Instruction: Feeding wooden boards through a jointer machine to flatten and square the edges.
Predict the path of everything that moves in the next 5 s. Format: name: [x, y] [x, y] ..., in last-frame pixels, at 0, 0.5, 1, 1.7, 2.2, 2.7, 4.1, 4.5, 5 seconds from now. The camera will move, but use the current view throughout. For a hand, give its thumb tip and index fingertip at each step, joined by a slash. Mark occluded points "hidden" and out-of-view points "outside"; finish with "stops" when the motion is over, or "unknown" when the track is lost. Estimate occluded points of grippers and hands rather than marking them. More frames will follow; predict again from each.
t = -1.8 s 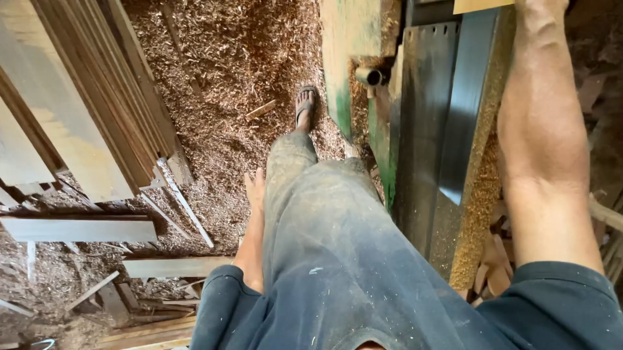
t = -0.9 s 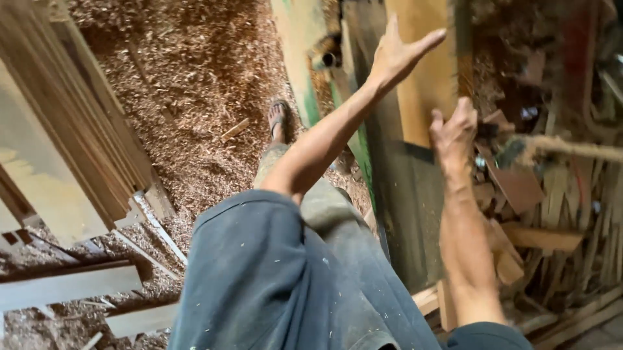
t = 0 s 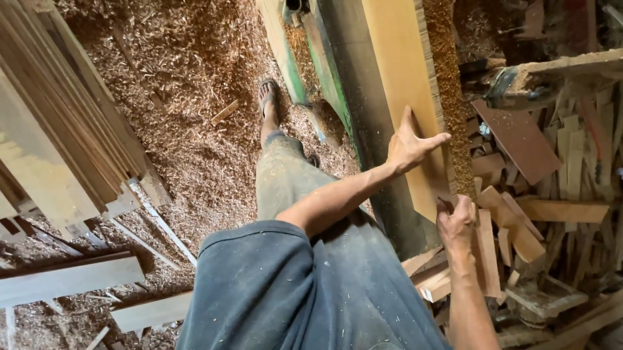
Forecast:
smooth tan wooden board: [404, 87] [404, 52] outside outside outside outside [239, 157] [179, 261] [119, 291]
left hand: [451, 135]/[408, 105] [444, 80]/[413, 61] outside outside [220, 85]/[215, 99] [216, 84]/[216, 98] [212, 202]/[204, 207] [168, 336]/[178, 324] [124, 347]/[129, 343]
right hand: [440, 203]/[454, 200] [439, 164]/[457, 163] [432, 97]/[450, 101] [408, 32]/[426, 21] outside outside [249, 150]/[259, 149] [170, 284]/[182, 277] [121, 307]/[126, 294]

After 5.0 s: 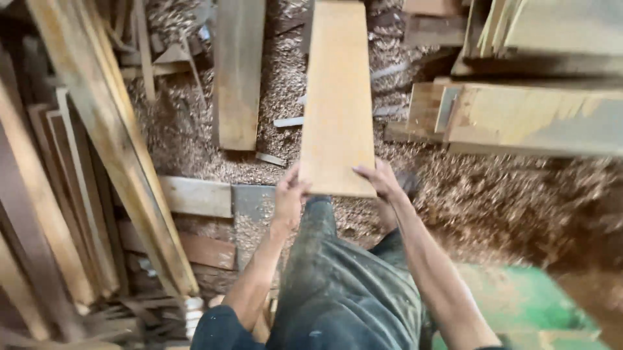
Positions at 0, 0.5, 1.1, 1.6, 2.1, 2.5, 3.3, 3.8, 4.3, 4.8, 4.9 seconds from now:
smooth tan wooden board: [338, 102] outside stops
yellow board with gray patches: [540, 119] [540, 119] [524, 122] [559, 168] outside outside outside outside outside outside outside
left hand: [315, 182]/[301, 158] [327, 58]/[313, 43] [456, 102]/[455, 81] [476, 179]/[473, 169] [464, 231]/[484, 229] outside outside outside outside outside outside
right hand: [353, 167]/[361, 167] [387, 97]/[389, 93] [474, 190]/[472, 189] [572, 168]/[536, 145] [567, 299]/[575, 284] outside outside outside outside outside outside

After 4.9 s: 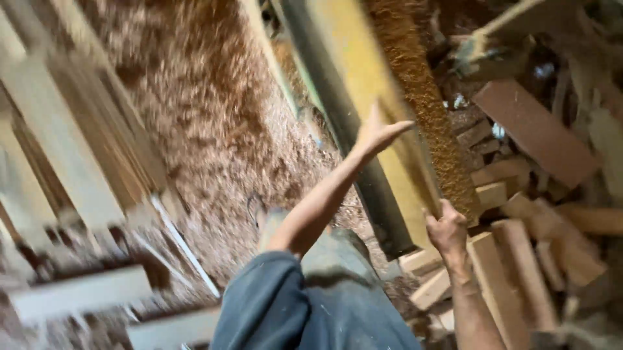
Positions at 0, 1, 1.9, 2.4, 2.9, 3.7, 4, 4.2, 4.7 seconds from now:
yellow board with gray patches: [375, 107] [368, 50] outside hidden hidden [371, 58] [386, 84] [380, 70] [350, 1]
left hand: [411, 122]/[379, 104] [385, 21]/[348, 17] [223, 133]/[212, 143] [249, 201]/[251, 204] [220, 153]/[221, 158] [390, 45]/[356, 40] [409, 93]/[369, 75] [404, 76]/[366, 62] outside
right hand: [423, 211]/[431, 202] [406, 141]/[429, 141] outside unknown

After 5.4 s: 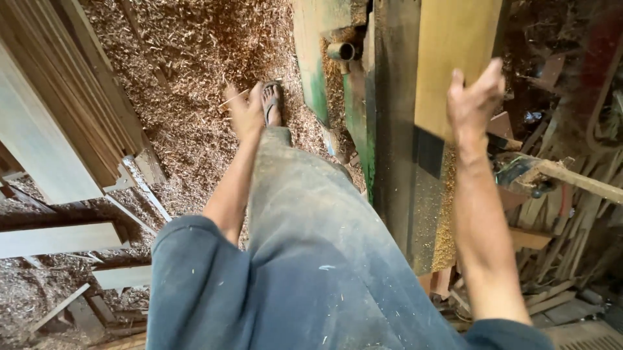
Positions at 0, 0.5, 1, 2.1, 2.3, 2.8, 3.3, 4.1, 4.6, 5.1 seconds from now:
yellow board with gray patches: [456, 58] hidden hidden [422, 148] [422, 148] [436, 120] [446, 100] hidden hidden outside
left hand: [261, 84]/[233, 84] [235, 159]/[236, 166] [229, 162]/[226, 164] [458, 224]/[426, 174] [462, 219]/[426, 167] [477, 143]/[438, 91] [290, 125]/[267, 115] [269, 143]/[264, 145] [259, 147]/[256, 150] [252, 144]/[259, 139]

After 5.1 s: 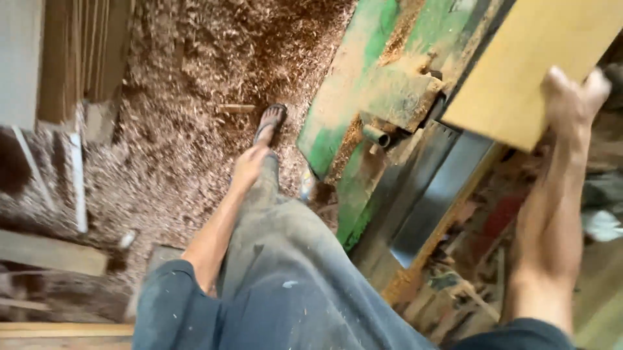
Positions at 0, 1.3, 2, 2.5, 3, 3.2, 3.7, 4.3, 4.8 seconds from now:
yellow board with gray patches: [533, 63] [118, 272] [3, 267] outside stops
pale gray-streaked wooden board: [19, 58] [19, 58] [19, 58] [19, 58] outside outside [6, 38] [71, 307] [293, 306]
left hand: [263, 154]/[267, 152] [131, 323]/[137, 313] [44, 308]/[45, 302] [64, 189]/[64, 185] [45, 109]/[59, 121] [53, 119]/[70, 130] [22, 102]/[44, 101] [107, 251]/[111, 237] [283, 285]/[287, 267]
right hand: [547, 69]/[552, 58] [123, 305]/[137, 287] [58, 278]/[68, 266] [150, 199]/[162, 191] [135, 129]/[132, 129] [78, 68]/[94, 61] [119, 107]/[133, 101] [199, 292]/[207, 285] [327, 312]/[326, 314]

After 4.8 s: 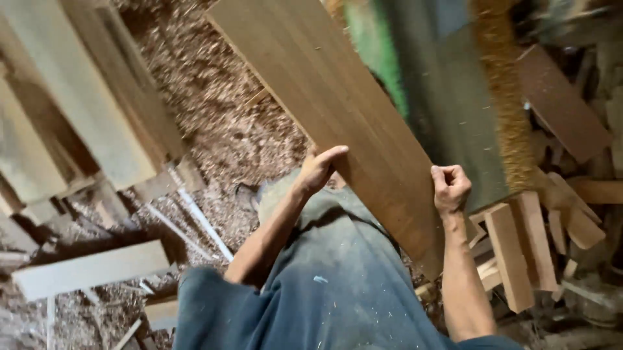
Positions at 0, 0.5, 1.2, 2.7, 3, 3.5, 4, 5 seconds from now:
pale gray-streaked wooden board: [336, 122] [506, 48] [493, 21] outside outside [538, 32] [493, 31] outside
left hand: [346, 146]/[341, 132] [503, 42]/[455, 31] [513, 33]/[454, 26] outside [457, 159]/[533, 126] [455, 78]/[463, 78] [516, 64]/[455, 34] outside
right hand: [438, 165]/[439, 169] [482, 150]/[490, 140] [494, 139]/[512, 140] [573, 126]/[601, 112] [496, 149]/[504, 140] [501, 156]/[531, 133] [488, 137]/[502, 128] [464, 9]/[487, 7]

